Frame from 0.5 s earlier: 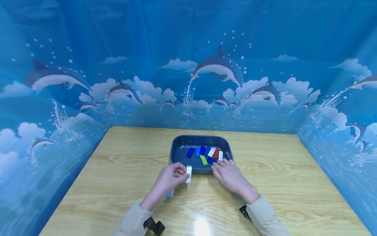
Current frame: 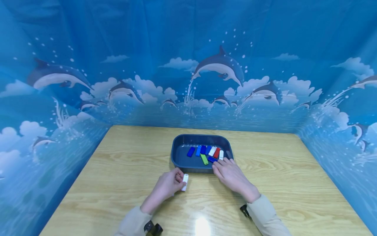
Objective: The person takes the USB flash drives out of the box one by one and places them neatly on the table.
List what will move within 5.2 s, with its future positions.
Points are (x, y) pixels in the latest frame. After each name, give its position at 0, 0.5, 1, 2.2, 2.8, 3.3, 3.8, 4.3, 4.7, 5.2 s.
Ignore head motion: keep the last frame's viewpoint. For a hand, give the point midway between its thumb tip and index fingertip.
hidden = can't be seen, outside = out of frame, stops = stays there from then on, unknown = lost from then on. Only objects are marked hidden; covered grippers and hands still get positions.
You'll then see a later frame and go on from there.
white USB flash drive: (185, 182) (184, 185) (182, 185) (178, 190) stops
left hand: (184, 183) (184, 183) (184, 185) (177, 162) (186, 148) (189, 147) (190, 152) (190, 154) (190, 151) (191, 150)

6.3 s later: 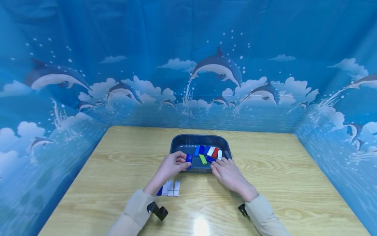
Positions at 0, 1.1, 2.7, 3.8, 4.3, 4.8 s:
dark blue USB flash drive: (188, 161) (188, 183) (183, 188) stops
left hand: (189, 162) (189, 182) (183, 179) (188, 165) (185, 166) (185, 167)

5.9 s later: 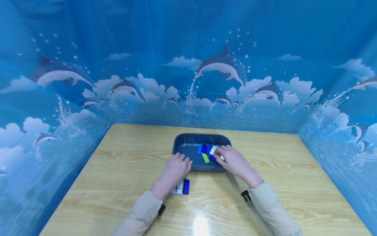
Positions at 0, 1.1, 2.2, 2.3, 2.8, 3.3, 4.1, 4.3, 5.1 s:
dark blue USB flash drive: (213, 159) (212, 158) (213, 153) (213, 153) (207, 168) (203, 179) (198, 186) (196, 186) (193, 187)
right hand: (214, 158) (214, 159) (214, 154) (214, 155) (207, 167) (201, 176) (195, 184) (195, 185) (194, 181)

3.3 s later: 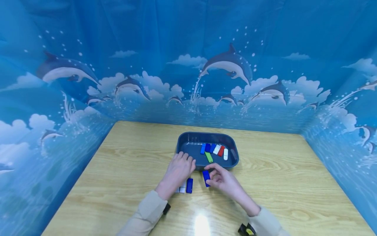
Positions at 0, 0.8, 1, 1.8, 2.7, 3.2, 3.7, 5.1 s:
dark blue USB flash drive: (207, 178) (202, 185) (200, 186) stops
right hand: (205, 176) (199, 184) (198, 184) (198, 180) (211, 154) (209, 158) (208, 158) (211, 152)

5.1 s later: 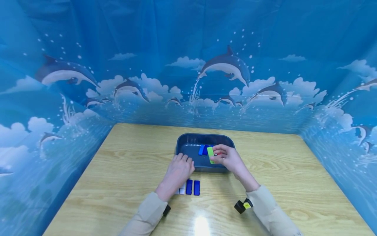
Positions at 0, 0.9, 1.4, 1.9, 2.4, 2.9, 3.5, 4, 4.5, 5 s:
green USB flash drive: (211, 155) (209, 186) (205, 187) stops
right hand: (211, 153) (208, 183) (203, 186) (202, 183) (208, 172) (206, 153) (200, 149) (197, 152) (197, 155) (200, 158)

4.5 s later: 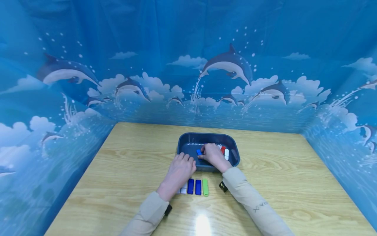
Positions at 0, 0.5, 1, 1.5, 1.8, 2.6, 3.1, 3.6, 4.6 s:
light blue USB flash drive: (199, 153) (200, 157) (204, 150) (211, 153) (215, 166) (215, 186) (212, 187) stops
right hand: (199, 155) (201, 158) (204, 151) (211, 155) (215, 166) (213, 185) (210, 185) (212, 183) (213, 151)

